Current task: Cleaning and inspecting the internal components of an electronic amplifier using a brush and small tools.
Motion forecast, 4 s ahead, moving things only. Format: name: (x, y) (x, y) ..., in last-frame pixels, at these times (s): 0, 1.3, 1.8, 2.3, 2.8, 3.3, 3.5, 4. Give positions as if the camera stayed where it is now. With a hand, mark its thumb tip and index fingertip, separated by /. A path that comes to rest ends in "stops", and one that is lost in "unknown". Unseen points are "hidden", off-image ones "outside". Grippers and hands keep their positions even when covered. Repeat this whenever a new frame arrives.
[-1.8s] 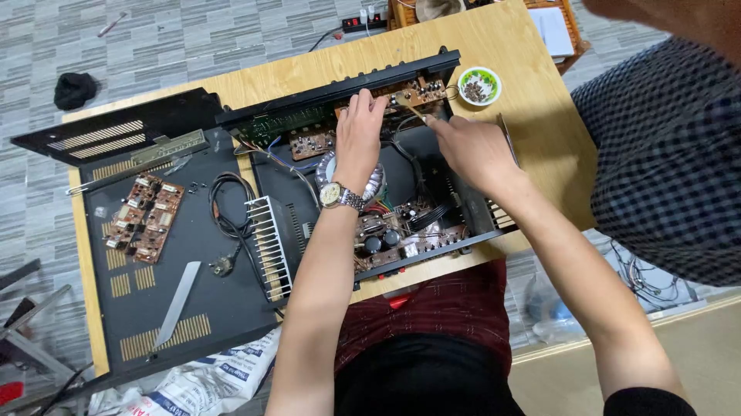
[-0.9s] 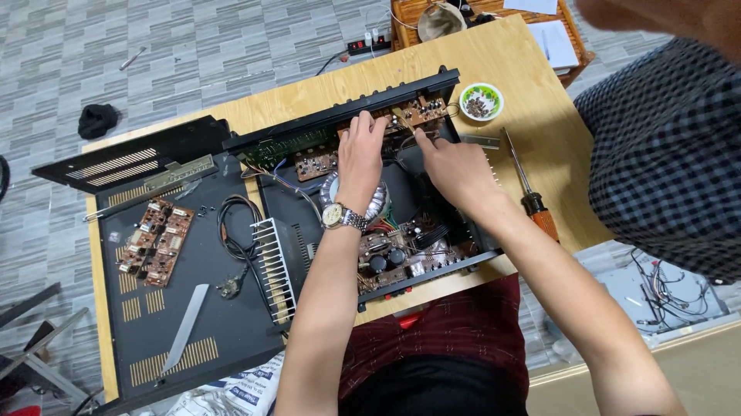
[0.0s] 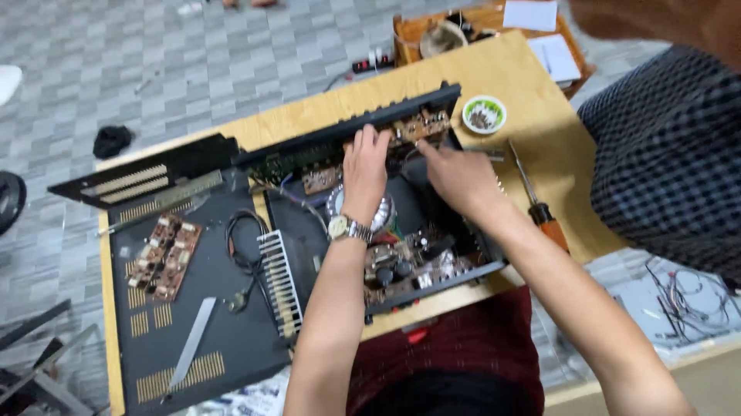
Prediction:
small white-handled brass brush: (417, 142) (417, 144) (412, 145) (415, 142) (418, 146) (423, 147) (429, 150) (431, 152)
right hand: (436, 167)/(421, 142) (433, 159)/(428, 141) (431, 158)/(420, 145) (433, 156)/(419, 141) (435, 160)/(425, 146) (438, 161)/(432, 144) (446, 165)/(438, 147) (446, 164)/(440, 149)

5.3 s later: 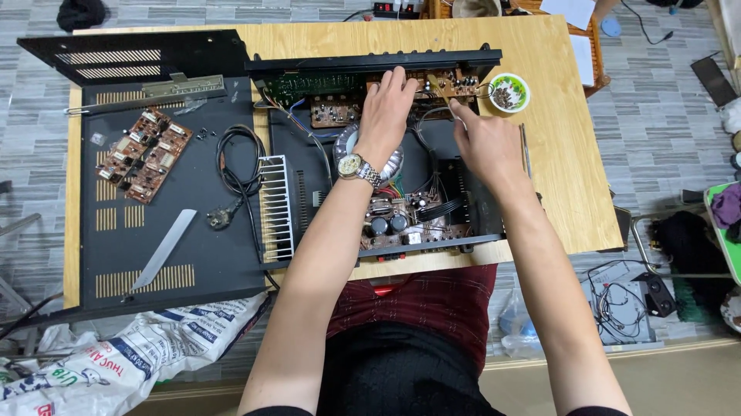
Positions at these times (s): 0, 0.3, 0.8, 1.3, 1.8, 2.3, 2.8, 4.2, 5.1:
small white-handled brass brush: (449, 109) (461, 106) (454, 111) (464, 109) (477, 104) (473, 110) (478, 106) (401, 104) hidden
left hand: (396, 104)/(410, 88) (396, 102)/(410, 89) (395, 105)/(411, 88) (397, 104)/(411, 90) (397, 103)/(412, 90) (397, 103)/(412, 90) (397, 104)/(412, 88) (380, 66)/(387, 64) (462, 104)/(463, 99)
right hand: (464, 124)/(458, 104) (474, 122)/(469, 103) (468, 125)/(463, 108) (475, 126)/(473, 114) (485, 121)/(481, 103) (479, 123)/(478, 107) (487, 121)/(491, 113) (413, 118)/(420, 109) (434, 130)/(448, 119)

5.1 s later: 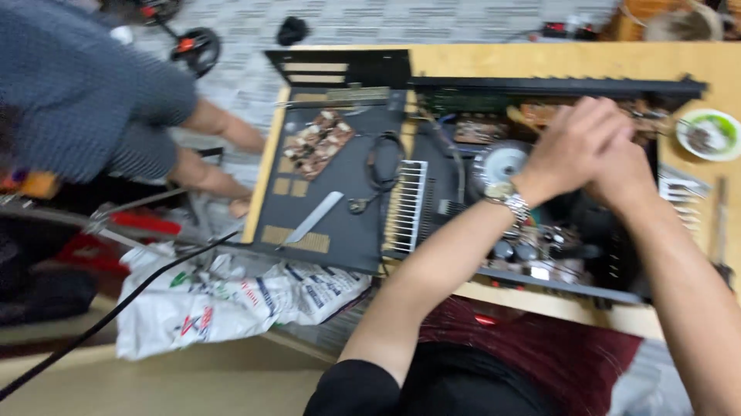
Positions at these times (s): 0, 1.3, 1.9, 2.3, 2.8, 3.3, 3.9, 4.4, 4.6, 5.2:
small white-handled brass brush: hidden (577, 122) (565, 130) (565, 130) (573, 127) (561, 135) (578, 127) (561, 135) (582, 125) (555, 137)
left hand: (624, 131)/(628, 126) (533, 95)/(534, 92) (537, 102)/(542, 90) (537, 103)/(543, 93) (538, 105)/(541, 93) (540, 111)/(545, 89) (537, 108)/(539, 85) (533, 108)/(538, 91) (535, 107)/(539, 90) (540, 114)/(548, 96)
right hand: (583, 157)/(605, 148) (598, 127)/(605, 127) (574, 138)/(585, 141) (576, 135)/(588, 141) (582, 133)/(600, 139) (570, 141)/(584, 144) (588, 135)/(601, 139) (573, 143)/(585, 145) (591, 134)/(605, 139) (568, 147)/(579, 150)

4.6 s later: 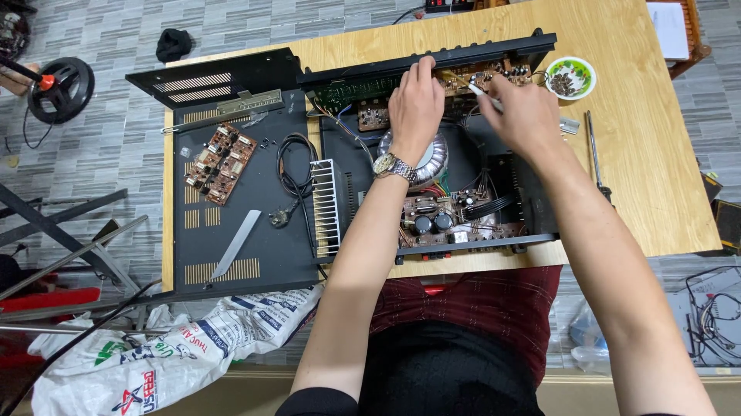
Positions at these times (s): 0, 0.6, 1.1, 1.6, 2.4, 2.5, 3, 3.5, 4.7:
small white-handled brass brush: (477, 90) (457, 106) (472, 94) (462, 104) (458, 112) (448, 118) (446, 121) (447, 116) (452, 107)
right hand: (486, 96)/(500, 99) (469, 113)/(481, 114) (482, 99)/(494, 100) (471, 108)/(484, 112) (469, 119)/(484, 117) (461, 124)/(476, 123) (462, 118)/(472, 118) (454, 124)/(472, 128) (458, 116)/(477, 122)

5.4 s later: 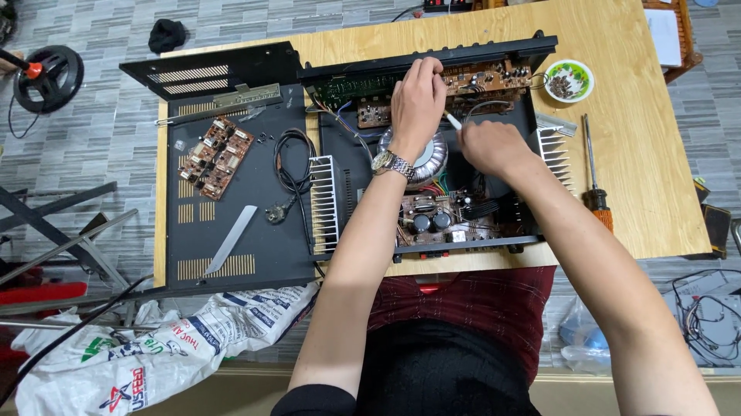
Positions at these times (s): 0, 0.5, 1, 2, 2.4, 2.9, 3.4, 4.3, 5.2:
small white-handled brass brush: (454, 121) (457, 110) (460, 127) (487, 120) (476, 124) (480, 118) (482, 109) (470, 134) (474, 132)
left hand: (437, 79)/(438, 72) (437, 78)/(439, 72) (439, 78)/(441, 72) (455, 75)/(456, 67) (448, 74)/(451, 70) (449, 75)/(451, 71) (452, 79)/(453, 72) (448, 78)/(450, 76) (449, 81)/(451, 78)
right hand: (461, 133)/(478, 143) (462, 117)/(479, 127) (465, 138)/(487, 153) (486, 131)/(508, 155) (476, 136)/(498, 161) (477, 127)/(498, 153) (480, 119)/(499, 138) (467, 143)/(486, 167) (473, 142)/(495, 171)

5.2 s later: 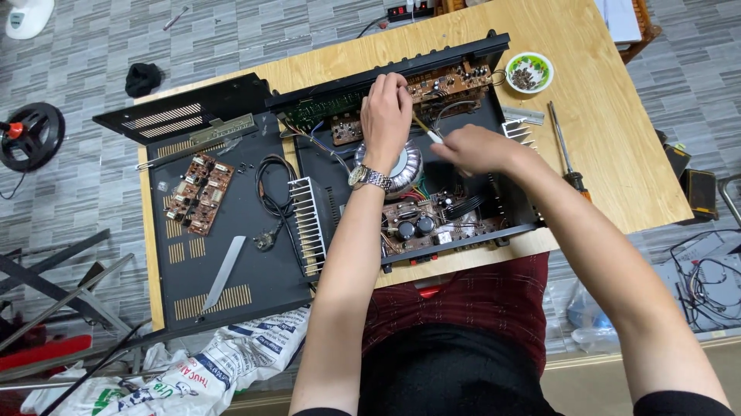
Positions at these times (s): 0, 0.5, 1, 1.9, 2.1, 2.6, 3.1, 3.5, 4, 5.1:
small white-handled brass brush: (434, 136) (505, 105) (483, 102) (474, 95) (495, 102) (476, 97) (490, 100) (501, 113) (490, 99) (510, 113)
right hand: (434, 146)/(460, 171) (519, 110)/(532, 110) (490, 101)/(494, 109) (497, 94)/(498, 99) (525, 105)/(529, 108) (499, 95)/(501, 96) (521, 107)/(520, 103) (530, 117)/(524, 117) (519, 111)/(512, 110) (536, 122)/(531, 128)

